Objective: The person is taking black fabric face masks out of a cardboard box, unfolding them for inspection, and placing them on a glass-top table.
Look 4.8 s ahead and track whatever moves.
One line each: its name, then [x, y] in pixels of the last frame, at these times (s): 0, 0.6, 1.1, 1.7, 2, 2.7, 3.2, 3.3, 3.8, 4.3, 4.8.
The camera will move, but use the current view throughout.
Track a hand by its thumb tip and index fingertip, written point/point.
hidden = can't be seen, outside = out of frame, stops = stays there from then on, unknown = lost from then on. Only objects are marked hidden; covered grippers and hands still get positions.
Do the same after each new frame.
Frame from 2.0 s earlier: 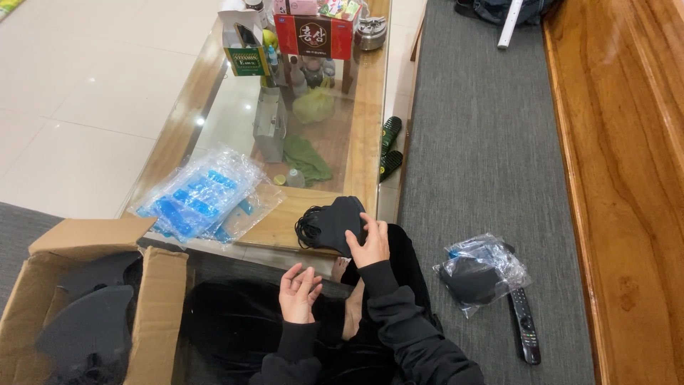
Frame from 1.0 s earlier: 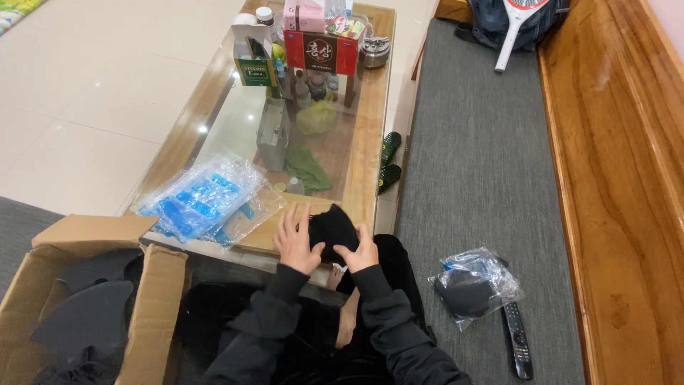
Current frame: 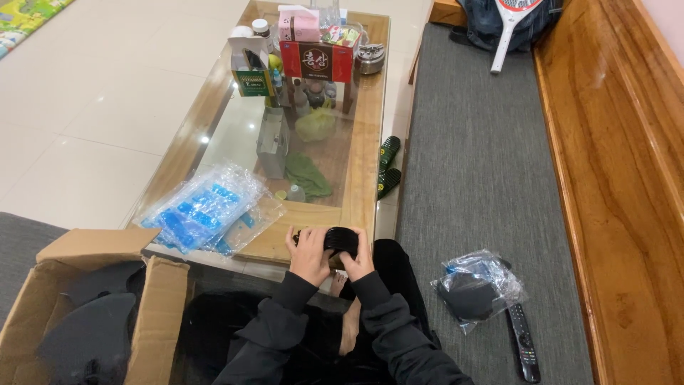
left hand: [330, 248]/[333, 228] [324, 259]/[334, 227] [338, 250]/[336, 225] [332, 249]/[336, 229] [336, 250]/[322, 222] [300, 232]/[317, 228] [280, 224]/[259, 207] [246, 224]/[230, 201] [232, 219]/[224, 224] [211, 209]/[210, 210] [228, 223]/[240, 210]
right hand: [341, 252]/[344, 231] [347, 248]/[348, 235] [346, 250]/[349, 233] [346, 251]/[348, 238] [341, 252]/[345, 241] [329, 248]/[334, 235] [350, 237]/[358, 235] stops

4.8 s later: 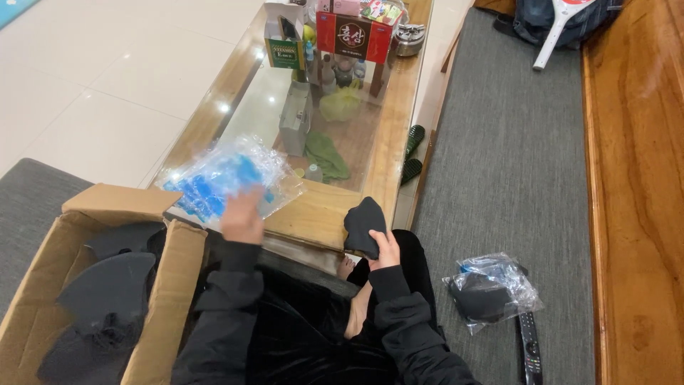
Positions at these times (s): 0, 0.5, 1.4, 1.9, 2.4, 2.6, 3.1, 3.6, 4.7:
stack of black face masks: [364, 227] [396, 219] [369, 237] [373, 224] [370, 228] [361, 233] [365, 232] [342, 248] [359, 229]
clear plastic bag with blue print: [244, 173] [334, 211] [334, 199] [350, 207] [351, 212] [344, 218] [361, 228] [339, 251] [358, 228]
left hand: [250, 200]/[262, 188] [323, 241]/[329, 226] [347, 223]/[349, 218] [370, 245]/[377, 223] [339, 233]/[290, 213] [338, 232]/[328, 214] [343, 238]/[337, 224] [332, 246]/[328, 233] [352, 239]/[348, 215]
right hand: [370, 227]/[377, 228] [399, 218]/[415, 216] [368, 237]/[374, 232] [374, 230]/[381, 219] [375, 230]/[378, 222] [370, 231]/[370, 227] [371, 231]/[378, 216] [361, 233]/[378, 217] [353, 244]/[366, 221]

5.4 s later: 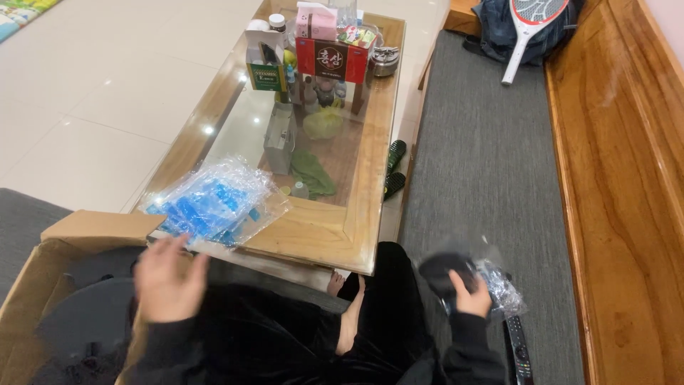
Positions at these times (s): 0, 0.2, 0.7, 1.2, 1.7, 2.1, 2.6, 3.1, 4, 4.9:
stack of black face masks: [447, 274] [452, 307] [455, 321] [458, 313] stops
clear plastic bag with blue print: [451, 272] [454, 304] [468, 311] stops
stack of black face masks: [88, 318] [88, 318] [81, 316] [69, 309] [318, 245] [334, 238] [333, 240] [320, 245] [308, 246] [298, 252]
black fabric face mask: hidden hidden hidden hidden hidden hidden hidden hidden [327, 229] [349, 228]
left hand: [204, 258]/[185, 236] [84, 299]/[52, 284] [53, 333]/outside [72, 316]/[32, 319] [305, 258]/[313, 234] [332, 245]/[326, 223] [331, 248]/[325, 226] [330, 252]/[327, 247] [322, 256]/[314, 249] [309, 257]/[302, 257]
right hand: [452, 274]/[472, 272] [461, 306]/[482, 311] [484, 294]/[504, 288] [443, 273]/[450, 259] [324, 260]/[317, 222] [329, 249]/[335, 231] [333, 251]/[336, 234] [332, 255]/[340, 234] [335, 248]/[335, 242] [362, 239]/[369, 233]

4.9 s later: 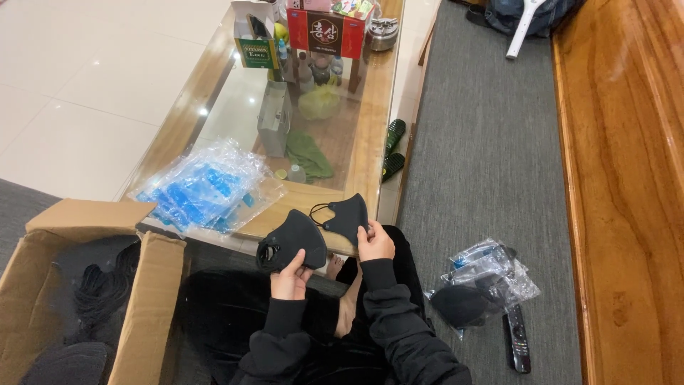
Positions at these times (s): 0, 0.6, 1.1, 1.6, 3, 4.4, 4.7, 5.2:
black fabric face mask: hidden hidden hidden hidden hidden hidden [313, 227] [327, 221]
right hand: [359, 229]/[367, 222] [359, 229]/[364, 222] [359, 228]/[362, 220] [329, 237]/[326, 220] [359, 226]/[365, 223] [326, 244]/[326, 228] [324, 248]/[324, 237] [345, 230]/[351, 226]

